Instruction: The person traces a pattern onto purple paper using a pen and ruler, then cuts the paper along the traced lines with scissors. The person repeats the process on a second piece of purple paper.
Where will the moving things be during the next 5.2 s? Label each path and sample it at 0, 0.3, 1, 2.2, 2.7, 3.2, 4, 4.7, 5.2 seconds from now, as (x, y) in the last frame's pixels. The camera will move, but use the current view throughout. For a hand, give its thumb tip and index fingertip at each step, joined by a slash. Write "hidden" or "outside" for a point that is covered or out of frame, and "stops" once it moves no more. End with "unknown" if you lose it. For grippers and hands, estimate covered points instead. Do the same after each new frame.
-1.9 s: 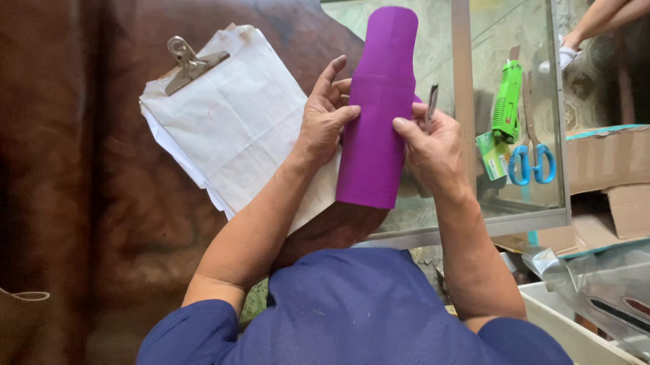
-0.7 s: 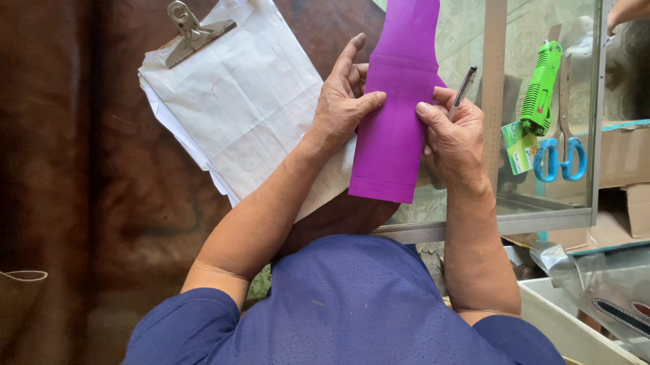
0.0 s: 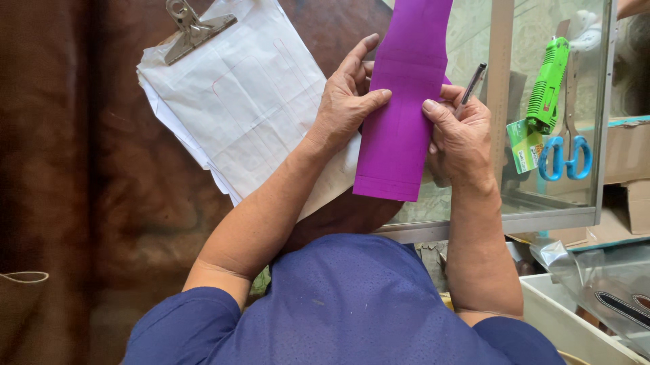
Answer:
long purple paper pattern: (405, 89) (411, 89) (426, 76) (398, 55) (313, 65) (305, 80) (424, 66) stops
ballpoint pen: (467, 93) (475, 94) (490, 96) (491, 100) (469, 157) (455, 132) (488, 140) (478, 139) (474, 133)
left hand: (392, 89)/(375, 35) (400, 102)/(395, 46) (394, 99)/(401, 55) (384, 86)/(379, 38) (304, 90)/(290, 41) (291, 110)/(289, 60) (403, 95)/(397, 35) (404, 96)/(398, 40) (402, 88)/(396, 44)
right hand: (428, 102)/(433, 93) (435, 100)/(440, 96) (451, 94)/(457, 95) (461, 97)/(454, 97) (474, 142)/(440, 157) (426, 128)/(428, 130) (459, 127)/(462, 131) (447, 128)/(450, 134) (441, 124)/(448, 133)

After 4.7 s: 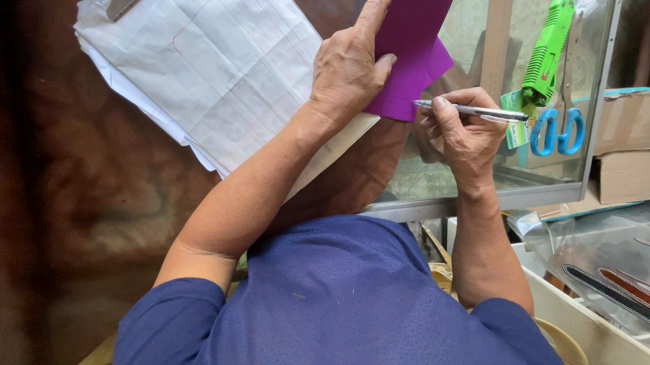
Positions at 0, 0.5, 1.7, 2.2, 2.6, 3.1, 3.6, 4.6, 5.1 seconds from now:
long purple paper pattern: (413, 25) (411, 26) (408, 25) (410, 29) (422, 26) (431, 22) (430, 17) (436, 16) (255, 45)
ballpoint pen: (472, 111) (468, 104) (477, 98) (469, 102) (489, 106) (462, 102) (452, 97) (538, 6) (320, 18)
left hand: (391, 60)/outside (390, 50)/outside (375, 54)/(369, 46) (376, 53)/(369, 44) (398, 52)/(394, 50) (402, 50)/(394, 48) (402, 50)/(389, 48) (404, 54)/(412, 46) (211, 95)/(206, 99)
right hand: (439, 97)/(442, 105) (433, 93)/(440, 103) (442, 90)/(447, 99) (431, 91)/(442, 102) (460, 88)/(463, 98) (426, 90)/(431, 96) (418, 87)/(425, 94) outside (295, 45)/(296, 32)

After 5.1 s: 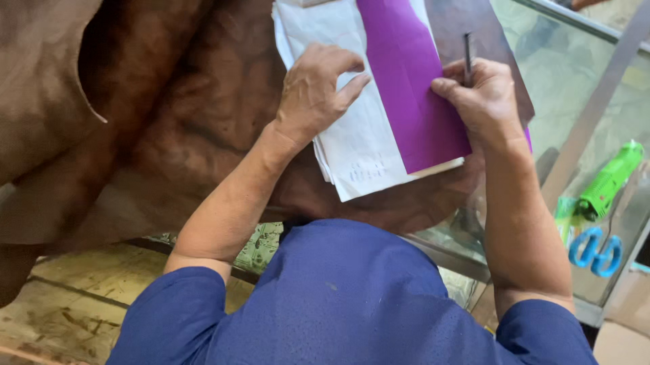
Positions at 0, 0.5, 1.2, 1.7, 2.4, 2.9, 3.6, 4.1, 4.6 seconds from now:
long purple paper pattern: (408, 66) (406, 56) (402, 45) (401, 43) (400, 49) (406, 58) (404, 53) stops
ballpoint pen: (468, 69) (459, 54) (456, 32) (454, 33) (454, 36) (456, 40) (453, 32) stops
left hand: (374, 80)/(364, 81) (357, 87)/(374, 80) (353, 90)/(379, 78) (356, 88)/(373, 78) (359, 95)/(379, 72) (380, 95)/(386, 78) stops
right hand: (437, 79)/(445, 71) (427, 71)/(437, 66) (424, 50)/(434, 44) (424, 51)/(433, 44) stops

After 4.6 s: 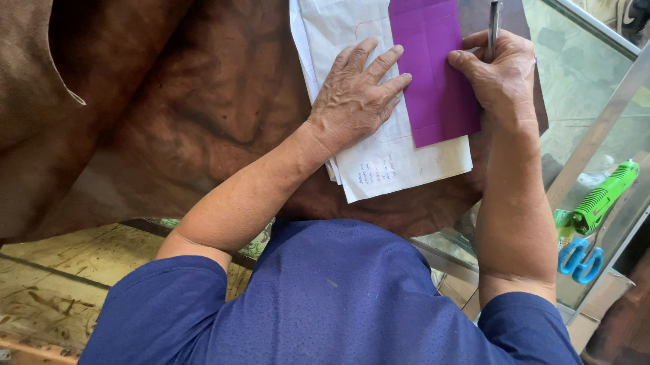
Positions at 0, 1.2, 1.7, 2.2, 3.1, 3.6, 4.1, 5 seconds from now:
long purple paper pattern: (430, 47) (430, 52) (436, 51) (477, 55) (495, 74) (470, 77) (468, 57) (474, 67)
ballpoint pen: (493, 35) (494, 37) (511, 43) (585, 71) (555, 210) stops
blue-handled scissors: (594, 237) (594, 237) (594, 237) (594, 237) (616, 246) (614, 246) (570, 257) (520, 189)
left hand: (400, 92)/(409, 76) (399, 95)/(409, 77) (401, 92)/(412, 74) (444, 88)/(432, 60) (531, 122)/(524, 124) (510, 118)/(507, 128) (513, 94)/(514, 92) (519, 110)/(519, 113)
right hand: (452, 54)/(464, 47) (451, 53)/(464, 47) (467, 56)/(472, 57) (518, 71)/(521, 53) (602, 262)/(619, 261) (593, 265)/(611, 258) (551, 284)/(542, 238) (505, 215)/(487, 183)

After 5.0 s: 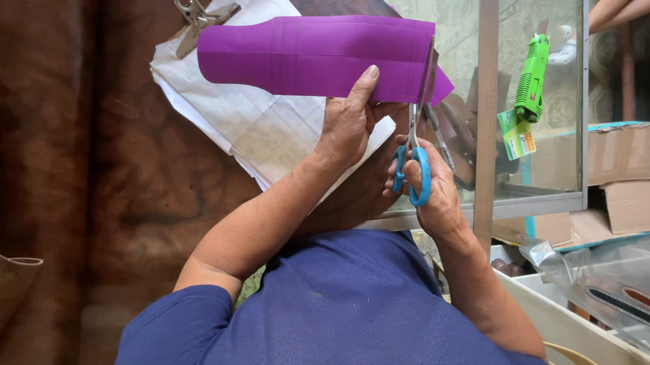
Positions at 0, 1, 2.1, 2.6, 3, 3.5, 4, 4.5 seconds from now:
long purple paper pattern: (320, 58) (320, 56) (325, 60) (324, 60) (326, 57) (277, 2) outside (394, 40)
blue-handled scissors: (414, 132) (417, 132) (429, 121) (430, 121) (548, 139) (523, 166) stops
left hand: (375, 69)/(384, 68) (374, 69)/(380, 65) (387, 87)/(392, 82) (390, 85)/(393, 80) (384, 81)/(385, 71) (329, 38)/(330, 35) (341, 45)/(336, 30) (366, 128)/(371, 121)
right hand: (411, 162)/(398, 139) (401, 163)/(399, 141) (409, 150)/(409, 132) (412, 148)/(415, 128) (528, 152)/(552, 131) (524, 135)/(533, 132) (404, 72)/(401, 67) (409, 98)/(409, 67)

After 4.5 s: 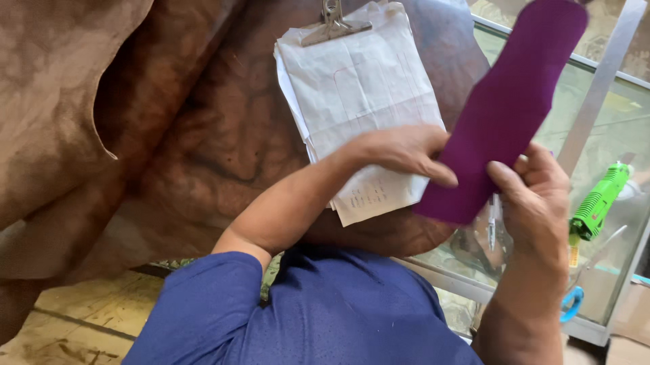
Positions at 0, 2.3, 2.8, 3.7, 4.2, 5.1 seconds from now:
long purple paper pattern: (505, 114) (611, 100) (544, 83) (440, 94) (442, 87) (444, 106)
clipboard with white papers: (361, 109) (208, 98) (229, 103) stops
small purple paper rectangle: hidden (351, 95) (351, 95) (335, 118) stops
left hand: (443, 176)/(448, 172) (139, 182)/(119, 179) (241, 143)/(225, 134) (352, 142)/(345, 101) (449, 135)/(453, 92) (434, 145)/(445, 104)
right hand: (495, 167)/(504, 141) (636, 102)/(626, 95) (579, 62)/(591, 55) (463, 104)/(470, 90) (472, 112)/(486, 99) (504, 134)/(514, 134)

